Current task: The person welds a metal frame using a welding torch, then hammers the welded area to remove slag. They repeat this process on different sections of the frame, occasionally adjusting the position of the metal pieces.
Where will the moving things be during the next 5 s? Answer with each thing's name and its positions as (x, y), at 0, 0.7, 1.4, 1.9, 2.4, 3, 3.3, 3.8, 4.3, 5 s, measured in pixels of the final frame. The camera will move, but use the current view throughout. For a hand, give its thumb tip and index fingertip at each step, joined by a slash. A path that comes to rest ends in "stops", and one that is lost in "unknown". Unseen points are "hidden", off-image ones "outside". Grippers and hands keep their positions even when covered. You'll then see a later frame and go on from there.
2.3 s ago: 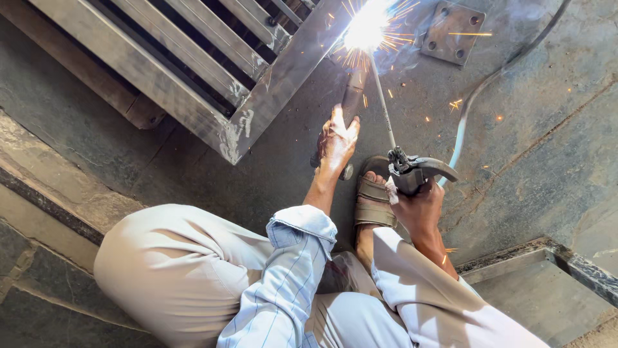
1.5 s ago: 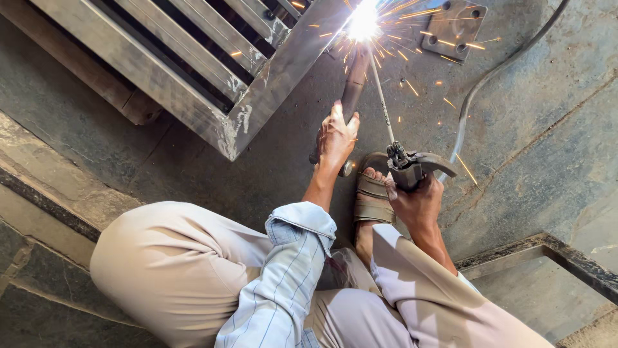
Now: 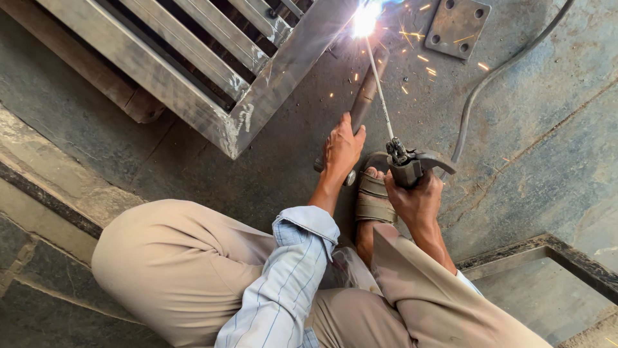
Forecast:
hammer with wooden handle: (356, 114) (366, 122) (368, 124) (368, 124) (368, 127) (369, 128) (369, 128) (369, 129) (369, 132) (371, 134)
left hand: (363, 127)/(350, 118) (370, 135)/(358, 126) (371, 139)/(359, 132) (373, 139)/(361, 130) (373, 140)/(360, 129) (373, 142)/(361, 134) (372, 142)/(361, 134) (373, 144)/(360, 137) stops

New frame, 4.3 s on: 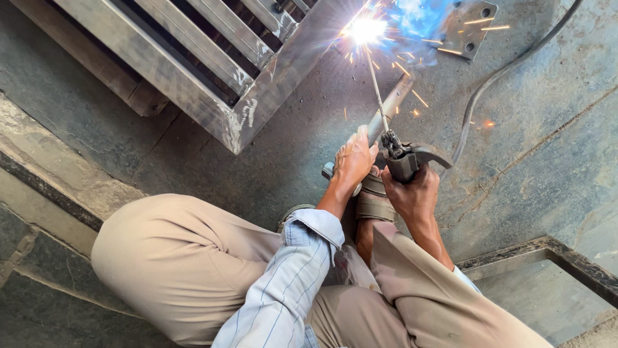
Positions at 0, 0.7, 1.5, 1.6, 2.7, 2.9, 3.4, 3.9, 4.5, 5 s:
hammer with wooden handle: (373, 129) (374, 131) (427, 116) (434, 98) (261, 223) (361, 316) hidden hidden hidden outside
welding electrode holder with rod and cable: (403, 160) (402, 160) (577, 189) (606, 202) outside hidden hidden hidden hidden outside
left hand: (375, 143)/(364, 134) (376, 146)/(366, 132) (438, 131)/(424, 138) (452, 114)/(444, 118) (292, 221)/(273, 225) (362, 294)/(329, 289) unknown
right hand: (386, 168)/(398, 165) (385, 170)/(398, 162) (526, 173)/(541, 176) (556, 182)/(574, 187) outside outside unknown

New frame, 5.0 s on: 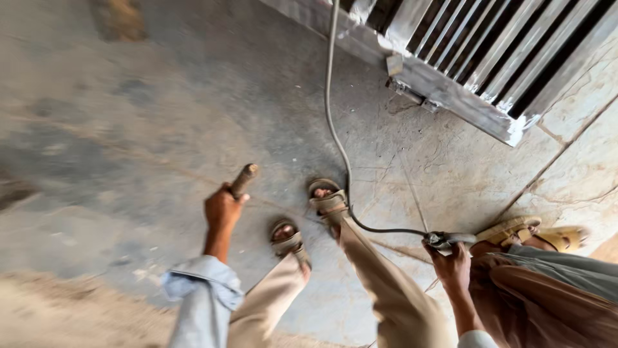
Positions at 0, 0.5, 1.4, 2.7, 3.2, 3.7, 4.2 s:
hammer with wooden handle: (238, 189) (304, 209) (304, 209) (304, 209) (304, 209) hidden hidden
welding electrode holder with rod and cable: (446, 242) (439, 231) (427, 226) (435, 229) stops
small metal hinge block: (394, 65) (394, 65) (385, 118) (253, 187) (278, 177) (390, 111) (382, 92)
left hand: (248, 197)/(234, 192) (338, 121)/(349, 103) (413, 145)/(415, 137) (284, 200)/(271, 190) (306, 193)/(303, 182) (414, 134)/(419, 130) (415, 126)/(420, 120)
right hand: (426, 243)/(438, 238) (429, 228)/(440, 223) (418, 225)/(435, 217) (410, 117)/(400, 116) (404, 121)/(400, 118) (431, 205)/(438, 204) (444, 241)/(449, 238)

